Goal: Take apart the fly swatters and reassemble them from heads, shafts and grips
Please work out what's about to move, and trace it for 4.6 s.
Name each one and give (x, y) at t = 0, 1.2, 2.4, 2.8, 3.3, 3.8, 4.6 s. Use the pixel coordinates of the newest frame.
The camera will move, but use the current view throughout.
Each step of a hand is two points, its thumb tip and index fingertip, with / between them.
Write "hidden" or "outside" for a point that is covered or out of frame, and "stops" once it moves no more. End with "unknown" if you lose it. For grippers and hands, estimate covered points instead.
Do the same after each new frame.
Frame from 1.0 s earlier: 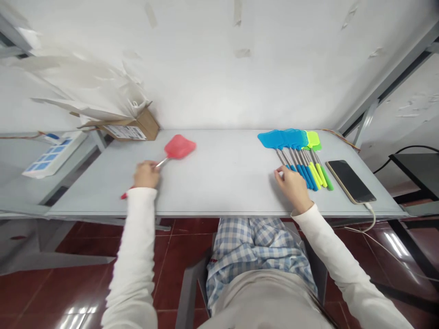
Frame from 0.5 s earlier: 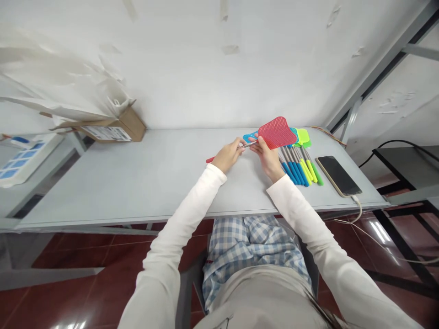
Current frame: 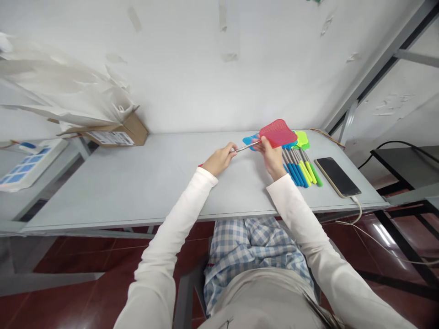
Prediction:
red fly swatter: (259, 142) (261, 138) (260, 135) (279, 131) (271, 135) (268, 136) (242, 149)
left hand: (235, 154)/(237, 153) (224, 160)/(221, 163) (228, 158)/(227, 160) (211, 166)/(209, 167) (201, 165)/(198, 166) (214, 161)/(213, 162) (252, 159)/(252, 159)
right hand: (263, 134)/(259, 136) (278, 125)/(278, 128) (266, 126)/(264, 128) (308, 112)/(305, 116) (305, 116)/(297, 119) (292, 121)/(289, 122) (276, 152)/(272, 152)

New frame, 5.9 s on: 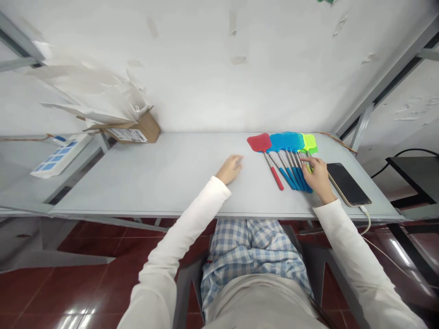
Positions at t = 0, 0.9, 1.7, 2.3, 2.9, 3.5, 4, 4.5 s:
red fly swatter: (265, 155) (265, 155) (265, 155) (251, 152) (200, 148) (161, 148) (161, 148) (158, 149)
bunch of blue and yellow fly swatters: (291, 157) (291, 157) (291, 157) (270, 162) (210, 162) (176, 159) (174, 155) (170, 153)
green swatter head: (314, 148) (314, 148) (292, 150) (277, 151) (230, 144) (200, 144) (200, 143) (198, 141)
telescopic metal shaft: (312, 160) (312, 160) hidden hidden (225, 166) (193, 161) (188, 159) (184, 157)
green swatter grip: (321, 180) (321, 180) hidden hidden (227, 181) (190, 179) (184, 181) hidden
left hand: (239, 165)/(244, 158) (222, 159)/(227, 151) (233, 160)/(239, 158) (270, 170)/(260, 157) (211, 161)/(207, 154) (183, 161)/(180, 149) (192, 169)/(194, 160) (183, 167)/(179, 162)
right hand: (302, 164)/(297, 161) (247, 165)/(247, 157) (301, 152)/(310, 151) (274, 162)/(275, 156) (215, 157)/(216, 160) (221, 164)/(217, 159) (262, 158)/(256, 153) (262, 158)/(255, 154)

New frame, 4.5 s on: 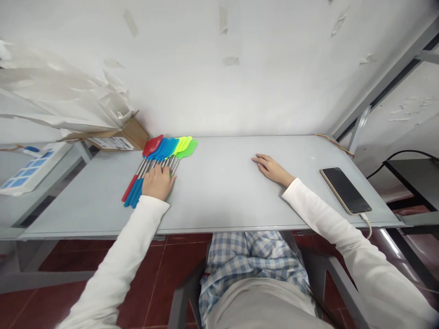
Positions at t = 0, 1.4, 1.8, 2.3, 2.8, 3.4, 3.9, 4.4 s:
green swatter head: (190, 148) (265, 159) (269, 155) (298, 140) (299, 142) (294, 147) stops
telescopic metal shaft: (176, 165) (239, 161) (238, 161) (241, 149) (212, 156) (237, 159) (242, 170) (223, 127)
green swatter grip: hidden (207, 167) (207, 166) (189, 157) (156, 163) (188, 157) (209, 167) (238, 158)
left hand: (175, 177)/(171, 172) (237, 165)/(236, 162) (237, 163)/(236, 162) (217, 155)/(216, 154) (194, 159)/(192, 159) (223, 161)/(220, 160) (246, 174)/(243, 171) (227, 126)/(231, 137)
right hand: (259, 165)/(252, 160) (267, 157)/(262, 156) (271, 156)/(268, 154) (304, 138)/(303, 137) (303, 140)/(302, 129) (269, 136)/(253, 142) (245, 151)/(232, 163) (246, 151)/(237, 157)

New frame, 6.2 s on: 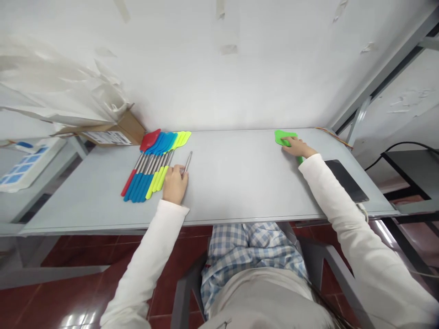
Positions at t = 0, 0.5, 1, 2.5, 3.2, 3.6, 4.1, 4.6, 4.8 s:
green swatter grip: (300, 160) (305, 168) (311, 178) (307, 168) stops
yellow swatter head: (183, 138) (183, 138) (183, 138) (266, 131) (281, 117) (274, 127) (273, 119) (278, 110) (278, 104)
telescopic metal shaft: (169, 158) (169, 158) (169, 158) (240, 150) (250, 149) (241, 151) (247, 147) (254, 144) (254, 143)
yellow swatter grip: (162, 179) hidden hidden (212, 170) (209, 172) (207, 174) hidden hidden hidden
left hand: (187, 173)/(186, 169) (172, 170)/(169, 163) (171, 170)/(168, 168) (240, 156)/(241, 150) (248, 156)/(243, 159) (246, 152)/(242, 154) (255, 143)/(255, 146) (261, 138)/(261, 146) (263, 138)/(260, 149)
right hand: (282, 148)/(282, 139) (306, 172)/(297, 166) (305, 177)/(299, 172) (265, 135)/(263, 135) (283, 122)/(280, 123) (272, 133)/(269, 130) (274, 124)/(274, 125) (281, 110)/(278, 112) (285, 102)/(281, 105)

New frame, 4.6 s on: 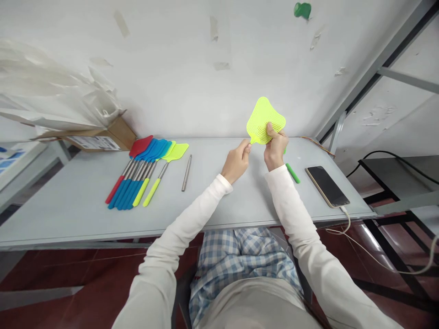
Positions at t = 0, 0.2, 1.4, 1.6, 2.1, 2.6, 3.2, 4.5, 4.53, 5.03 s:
yellow swatter head: (265, 121) (264, 115) (273, 149) (278, 152) stops
telescopic metal shaft: (244, 151) (244, 150) (237, 151) (253, 162) (247, 175) (245, 170) (226, 163) (192, 168) (192, 168) (186, 169)
yellow swatter grip: hidden hidden (228, 189) (228, 189) (233, 195) (239, 203) (236, 184) (287, 170) (287, 170) (291, 171)
left hand: (251, 145)/(251, 153) (252, 145)/(250, 156) (237, 138)/(243, 151) (252, 159)/(253, 155) (254, 169)/(248, 161) (249, 151)/(250, 154) (221, 133)/(228, 149) (202, 172)/(198, 155) (202, 173)/(198, 156) (183, 175)/(182, 173)
right hand: (268, 120)/(266, 122) (272, 113)/(268, 115) (270, 134)/(272, 132) (259, 111)/(240, 125) (233, 140)/(224, 155) (256, 120)/(238, 136) (235, 184)/(235, 195) (286, 171)/(290, 167) (287, 171)/(291, 166) (291, 172)/(293, 166)

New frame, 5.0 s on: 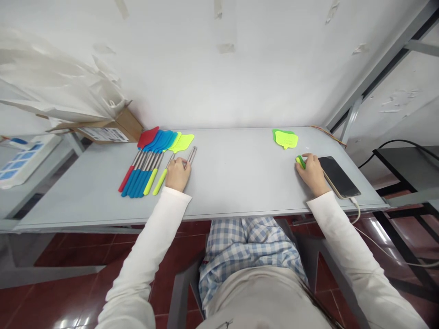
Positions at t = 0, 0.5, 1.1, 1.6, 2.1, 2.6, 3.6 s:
yellow swatter head: (182, 143) (182, 143) (250, 142) (262, 119) (262, 118) (261, 114) (295, 106)
metal shaft with yellow grip: (163, 174) (168, 167) (210, 167) (242, 147) (244, 159) (247, 176) (245, 200)
left hand: (190, 165)/(189, 163) (172, 170)/(168, 167) (209, 169)/(211, 165) (250, 139)/(249, 140) unknown
right hand: (298, 164)/(301, 157) (294, 160)/(295, 155) (243, 146)/(237, 146) (257, 123)/(251, 129) (259, 119)/(258, 125) (259, 115)/(256, 123) (286, 110)/(284, 116)

